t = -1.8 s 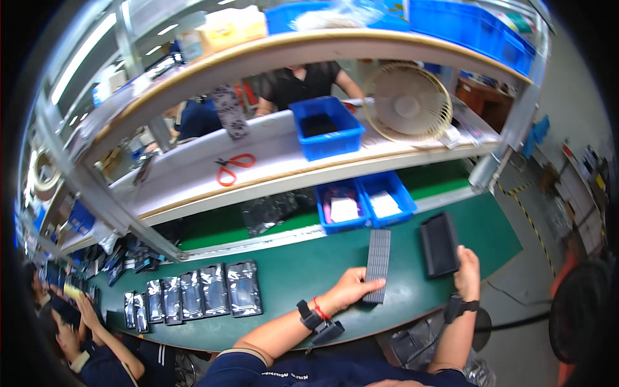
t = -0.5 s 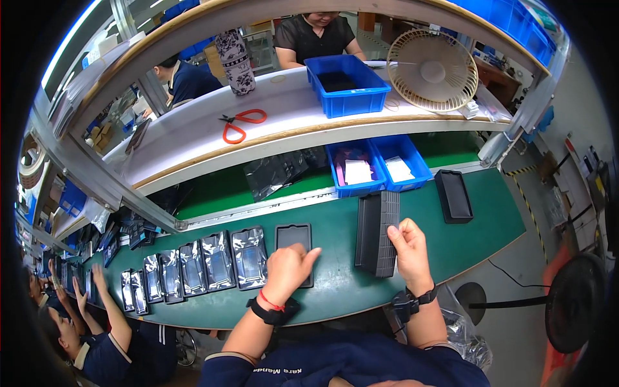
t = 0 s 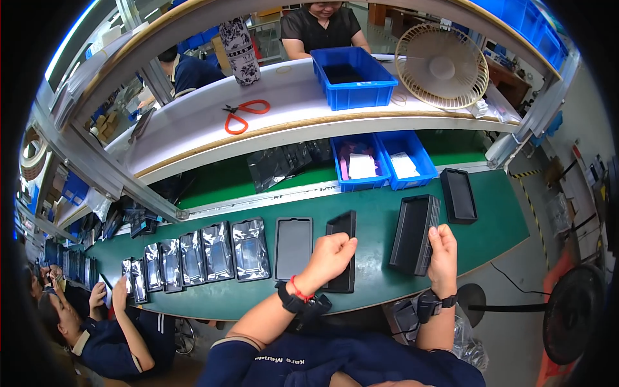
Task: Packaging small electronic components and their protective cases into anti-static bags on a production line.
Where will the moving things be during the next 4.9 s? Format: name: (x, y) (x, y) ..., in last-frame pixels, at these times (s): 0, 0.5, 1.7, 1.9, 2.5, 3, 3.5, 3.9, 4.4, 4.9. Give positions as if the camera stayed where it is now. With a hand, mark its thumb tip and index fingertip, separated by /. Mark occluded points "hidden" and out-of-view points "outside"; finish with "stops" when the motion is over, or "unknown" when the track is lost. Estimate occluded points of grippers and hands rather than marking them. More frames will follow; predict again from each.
black plastic tray: hidden hidden (366, 247) (371, 248) (333, 247) stops
black plastic tray stack: (414, 235) (386, 240) (463, 224) (455, 228) (427, 228) (444, 235) (458, 228) (484, 229) (499, 237) (487, 217)
left hand: (356, 240)/(344, 255) (388, 239)/(376, 250) (390, 279)/(389, 247) (405, 284)/(409, 250) (371, 277)/(366, 252) (429, 232)/(425, 242) (463, 225)/(454, 235) (470, 225)/(461, 233) (491, 227)/(480, 233) (499, 253)/(491, 240)
right hand: (426, 229)/(431, 240) (393, 239)/(400, 248) (479, 212)/(475, 220) (473, 216)/(468, 224) (440, 223)/(438, 232) (455, 232)/(452, 240) (469, 229)/(466, 235) (494, 233)/(489, 237) (514, 235)/(507, 238) (491, 232)/(492, 226)

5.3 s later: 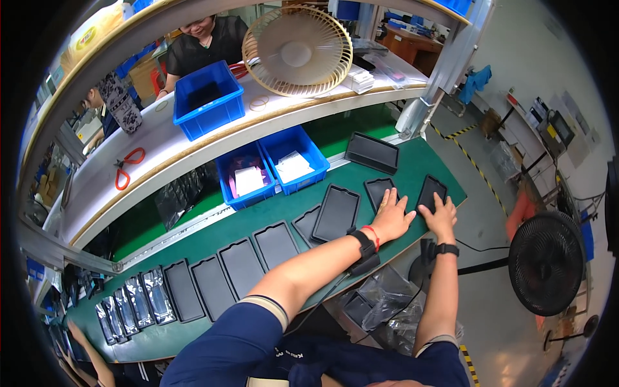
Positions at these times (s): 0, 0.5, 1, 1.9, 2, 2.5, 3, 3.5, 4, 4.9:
black plastic tray: (336, 214) (356, 212) (360, 212) (363, 224) (353, 223) (341, 228) stops
black plastic tray: (382, 198) (395, 203) (395, 203) (393, 213) (385, 214) stops
black plastic tray stack: (431, 195) (435, 191) (428, 189) (416, 200) (408, 200) stops
bunch of white cards: (249, 180) (249, 180) (249, 180) (249, 180) (249, 180) (249, 180) (258, 178) (261, 178) (270, 158) (304, 162)
left hand: (411, 217)/(401, 202) (348, 244)/(349, 240) (375, 256)/(385, 236) (360, 264)/(363, 234) (360, 264)/(352, 239) (324, 291)/(322, 266) (229, 302)/(226, 295) (229, 304)/(226, 298) (232, 303)/(231, 297) (233, 303)/(232, 298)
right hand: (419, 210)/(435, 195) (418, 203)/(426, 202) (411, 210)/(422, 200) (402, 225)/(414, 207) (397, 228)/(407, 208) (273, 185)/(272, 167) (266, 185)/(258, 165) (270, 184)/(261, 169) (281, 155)/(275, 147) (276, 182)/(274, 174)

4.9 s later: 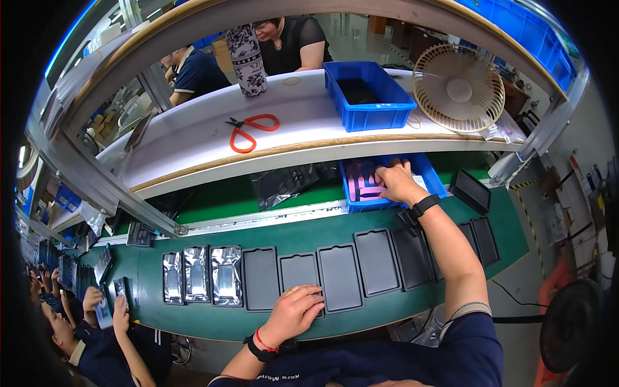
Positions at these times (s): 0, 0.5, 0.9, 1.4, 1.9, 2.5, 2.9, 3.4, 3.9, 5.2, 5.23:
bunch of pink adhesive strip packets: (368, 186) (379, 182) (373, 187) (361, 185) (365, 187) (283, 277) (245, 295) (284, 280) (333, 270) (415, 249) (415, 249)
left hand: (321, 306)/(321, 300) (317, 305)/(316, 300) (314, 306)/(314, 301) (317, 307)/(316, 302) (316, 303)/(317, 298) (281, 284)/(298, 274) (255, 301)/(255, 290) (295, 286)/(292, 273) (340, 278)/(340, 270) (420, 258)/(420, 249) (422, 258)/(421, 250)
right hand: (382, 196)/(382, 188) (385, 178)/(377, 168) (386, 184)/(377, 174) (366, 186)/(361, 171) (368, 185)/(363, 171) (286, 253)/(282, 249) (263, 270)/(264, 256) (305, 276)/(312, 269) (348, 272)/(355, 267) (437, 250)/(442, 248) (440, 249)/(443, 248)

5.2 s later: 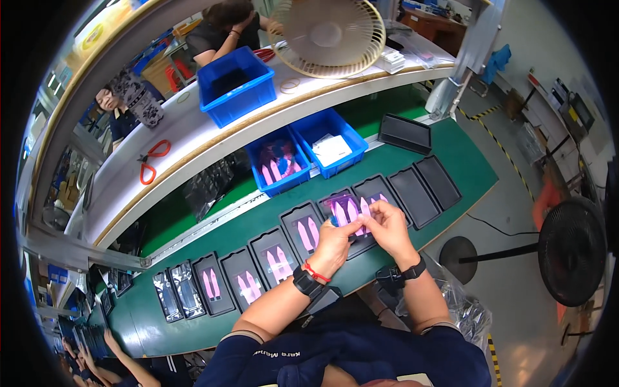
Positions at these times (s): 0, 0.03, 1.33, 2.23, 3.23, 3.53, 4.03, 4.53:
bunch of pink adhesive strip packets: (346, 213) (346, 213) (283, 159) (271, 168) stops
bunch of white cards: (331, 149) (331, 149) (331, 149) (329, 145) (289, 213) (254, 253) (188, 311) (199, 297)
left hand: (356, 220)/(354, 211) (358, 220)/(356, 211) (284, 168)/(267, 150) (273, 230)/(269, 219) (286, 238)/(288, 217) (250, 260)/(258, 243) (194, 314)/(186, 302) (203, 300)/(197, 288)
right hand: (374, 206)/(380, 202) (377, 205)/(381, 202) (376, 158)/(387, 144) (328, 154)/(333, 140) (289, 206)/(291, 190) (260, 243)/(258, 230) (198, 272)/(198, 266) (208, 290)/(214, 289)

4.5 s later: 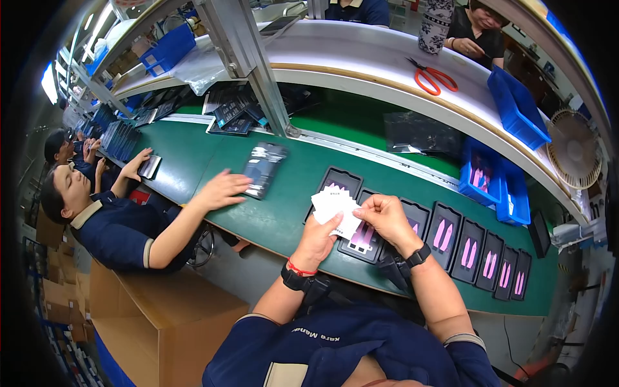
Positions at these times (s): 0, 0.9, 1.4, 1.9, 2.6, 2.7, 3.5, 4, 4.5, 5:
black plastic tray: (468, 251) (468, 251) (468, 251) (468, 251) (468, 251) (468, 251) (468, 251) (457, 239) (420, 225) (420, 225)
black plastic tray: (488, 261) (488, 261) (488, 261) (488, 261) (488, 261) (488, 261) (488, 261) (479, 254) (450, 236) (450, 236)
black plastic tray stack: (521, 275) (521, 275) (521, 275) (521, 275) (521, 275) (521, 275) (521, 275) (514, 272) (500, 257) (502, 250)
bunch of white cards: (336, 209) (378, 210) (403, 212) (441, 228) (475, 244) (473, 239) (503, 184) (511, 203) stops
left hand: (341, 216)/(341, 200) (385, 214)/(386, 201) (410, 215)/(411, 205) (448, 231)/(449, 222) (481, 245)/(482, 240) (480, 244)/(482, 240) (507, 193)/(503, 172) (459, 289)/(472, 265) (394, 174)/(407, 148) (369, 136)/(386, 131)
right hand: (355, 212)/(360, 215) (413, 226)/(421, 217) (450, 235)/(456, 232) (475, 243)/(480, 243) (495, 256)/(495, 256) (500, 259)/(500, 259) (518, 278)/(525, 272) (509, 272)/(520, 266) (494, 253)/(509, 240) (423, 161)/(417, 143)

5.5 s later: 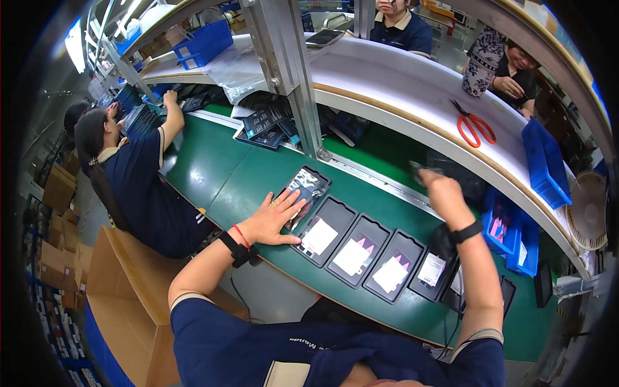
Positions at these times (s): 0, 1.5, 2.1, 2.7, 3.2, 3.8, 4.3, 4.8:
black plastic tray: (394, 266) (394, 266) (394, 266) (394, 266) (394, 266) (393, 265) (324, 228) hidden
black plastic tray: (458, 285) (458, 285) (458, 285) (458, 285) (458, 285) (455, 277) (398, 253) (398, 253)
black plastic tray: (484, 300) (484, 300) (484, 300) (484, 300) (484, 300) (484, 300) (484, 300) (446, 276)
black plastic tray stack: (506, 295) (506, 295) (506, 295) (506, 295) (506, 295) (506, 295) (506, 295) (472, 281)
component in anti-static bag: (422, 175) (332, 232) stops
component in anti-static bag: hidden (410, 185) (363, 244) (370, 249) stops
component in anti-static bag: hidden (438, 175) (408, 261) (413, 260) (413, 260) (405, 265) (335, 225) hidden
component in anti-static bag: hidden hidden hidden (431, 184) (445, 240) (374, 241) stops
component in anti-static bag: hidden hidden hidden (453, 212) (478, 238) (456, 268) (399, 251) (399, 251)
left hand: (297, 241)/(302, 202) (377, 196)/(402, 183) (357, 286)/(363, 244) (424, 192)/(433, 169) (427, 247)/(444, 236) (406, 306)/(415, 261) (337, 267)/(332, 220) (441, 191)/(448, 167)
right hand: (428, 191)/(419, 181) (438, 192)/(432, 165) (393, 271)/(399, 254) (448, 192)/(444, 169) (480, 250)/(480, 235) (422, 303)/(449, 273) (413, 287)/(438, 257) (440, 291)/(465, 269)

